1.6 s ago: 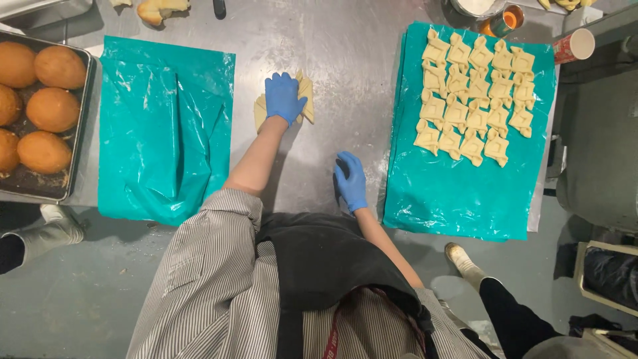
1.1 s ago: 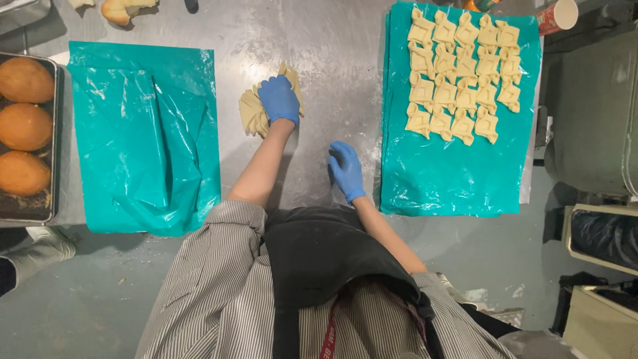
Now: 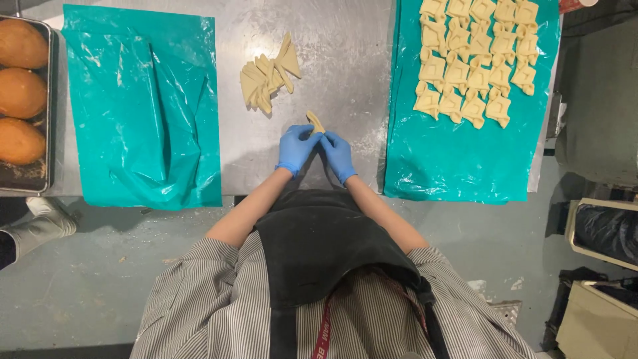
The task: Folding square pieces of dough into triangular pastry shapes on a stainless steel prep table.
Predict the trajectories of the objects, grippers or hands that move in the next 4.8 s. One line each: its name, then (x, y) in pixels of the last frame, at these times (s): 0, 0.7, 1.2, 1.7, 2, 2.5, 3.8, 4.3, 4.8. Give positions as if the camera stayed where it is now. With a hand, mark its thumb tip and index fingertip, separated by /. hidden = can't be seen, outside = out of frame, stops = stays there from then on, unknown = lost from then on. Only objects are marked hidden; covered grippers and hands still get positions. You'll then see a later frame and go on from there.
pale dough pastry piece: (316, 124) (316, 132) (318, 140) (317, 138) (318, 138) (317, 135) (317, 136) (314, 138) (310, 137)
left hand: (319, 134)/(311, 127) (304, 129)/(302, 123) (313, 125)/(311, 121) (306, 147)/(312, 140) (308, 149)/(311, 142) (312, 157)/(313, 147) (306, 158)/(313, 147) (310, 159)/(311, 147) (309, 160)/(311, 154)
right hand: (321, 136)/(320, 132) (327, 132)/(331, 122) (324, 128)/(327, 121) (327, 149)/(321, 141) (325, 150)/(320, 144) (324, 155)/(317, 147) (318, 158)/(319, 152) (316, 157)/(316, 149) (315, 142)/(316, 135)

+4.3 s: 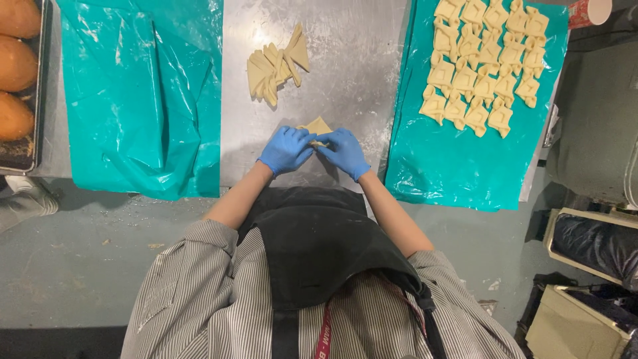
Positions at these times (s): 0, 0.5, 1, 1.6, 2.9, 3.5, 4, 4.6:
pale dough pastry piece: (317, 131) (312, 129) (316, 130) (321, 129) (330, 137) (376, 135) (468, 125) (520, 117)
left hand: (312, 152)/(314, 139) (310, 152)/(312, 146) (309, 133)/(310, 121) (321, 139)/(321, 121) (327, 125)/(331, 116) (371, 132)/(374, 122) (413, 121)/(413, 113) (341, 127)/(343, 126)
right hand: (318, 150)/(318, 141) (318, 134)/(319, 127) (321, 120)/(323, 112) (332, 133)/(336, 131) (337, 149)/(342, 131) (396, 143)/(397, 132) (469, 127)/(464, 117) (520, 110)/(518, 107)

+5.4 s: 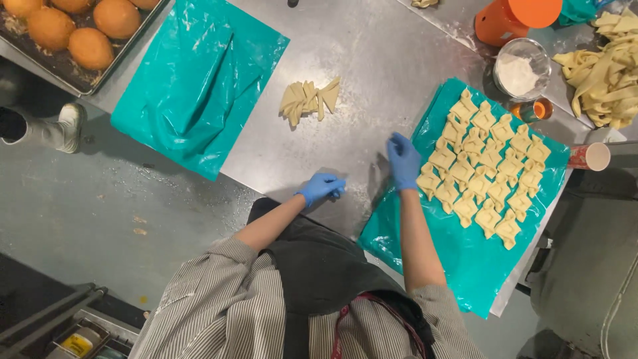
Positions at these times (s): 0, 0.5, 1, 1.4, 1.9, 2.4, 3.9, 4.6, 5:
pale dough pastry piece: (330, 94) (323, 92) (325, 111) (321, 148) (324, 141) (325, 141) (322, 162) stops
left hand: (343, 181)/(342, 189) (263, 153)/(271, 154) (295, 113)/(297, 105) (318, 148)/(319, 145) (321, 146)/(322, 144) (321, 147)/(323, 144) (317, 159)/(316, 151) (314, 161)/(319, 160) (308, 171)/(315, 167)
right hand: (390, 142)/(395, 135) (313, 95)/(322, 99) (332, 114)/(335, 103) (328, 146)/(344, 142) (331, 152)/(332, 149) (326, 151)/(330, 150) (327, 172)/(340, 163) (328, 168)/(330, 162) (324, 181)/(323, 172)

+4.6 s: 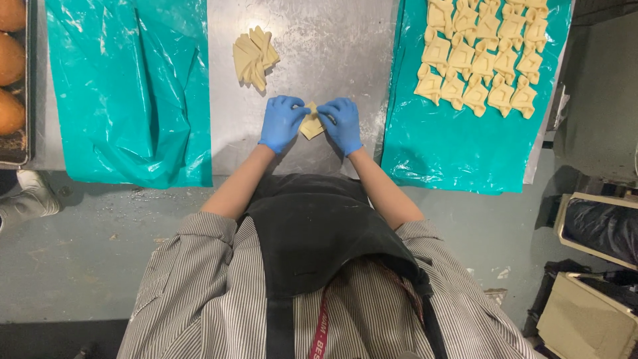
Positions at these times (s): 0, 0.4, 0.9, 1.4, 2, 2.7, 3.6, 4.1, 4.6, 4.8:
left hand: (303, 115)/(308, 111) (302, 129)/(308, 121) (305, 140)/(311, 128) (303, 139)/(311, 126) (308, 137)/(309, 123) (311, 136)/(309, 127) (316, 132)/(314, 103) (309, 124)/(304, 105) (309, 112)/(308, 105) (314, 130)/(310, 108)
right hand: (321, 115)/(321, 109) (323, 131)/(318, 123) (322, 137)/(313, 127) (316, 141)/(313, 135) (318, 125)/(317, 116) (317, 113)/(318, 107) (326, 121)/(330, 119) (320, 124)/(325, 114) (311, 110)/(316, 102) (312, 110)/(315, 104)

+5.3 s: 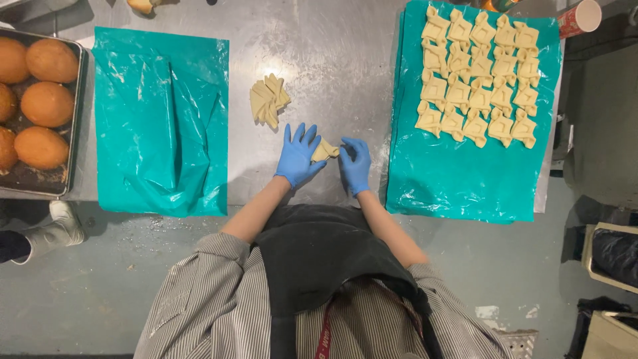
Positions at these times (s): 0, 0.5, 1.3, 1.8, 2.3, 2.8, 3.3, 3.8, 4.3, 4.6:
pale dough pastry piece: (324, 151) (321, 150) (406, 141) (415, 143) (426, 147) stops
left hand: (325, 164)/(318, 135) (316, 147)/(318, 139) (404, 144)/(399, 139) (394, 145)/(390, 138) (258, 147)/(257, 148) (268, 103)/(247, 91) (258, 102)/(250, 94) (260, 101)/(249, 94) (251, 107)/(249, 103) (261, 111)/(258, 103)
right hand: (340, 149)/(343, 139) (346, 157)/(348, 148) (420, 145)/(426, 136) (427, 147)/(439, 141) (314, 137)/(310, 130) (305, 115)/(299, 107) (300, 119)/(295, 111) (302, 123)/(296, 115) (272, 123)/(261, 94) (283, 118)/(280, 105)

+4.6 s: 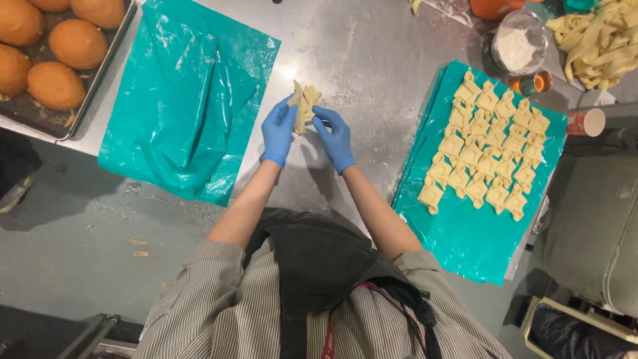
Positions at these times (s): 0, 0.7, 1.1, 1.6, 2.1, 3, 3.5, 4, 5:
pale dough pastry piece: (300, 110) (344, 158) (345, 161) (345, 160) (346, 162) (347, 162) (348, 164) (340, 160) (346, 161)
left hand: (292, 107)/(290, 98) (332, 154)/(328, 148) (337, 162)/(332, 149) (335, 157)/(334, 146) (345, 149)/(346, 146) (336, 178)/(343, 171) (333, 170)/(338, 163) (339, 181)/(343, 171) (345, 167)/(347, 153)
right hand: (314, 120)/(314, 106) (356, 160)/(353, 156) (348, 166)/(360, 153) (351, 166)/(361, 155) (355, 155)/(359, 147) (348, 181)/(344, 172) (343, 182)/(346, 177) (350, 160)/(351, 159) (349, 155)/(352, 153)

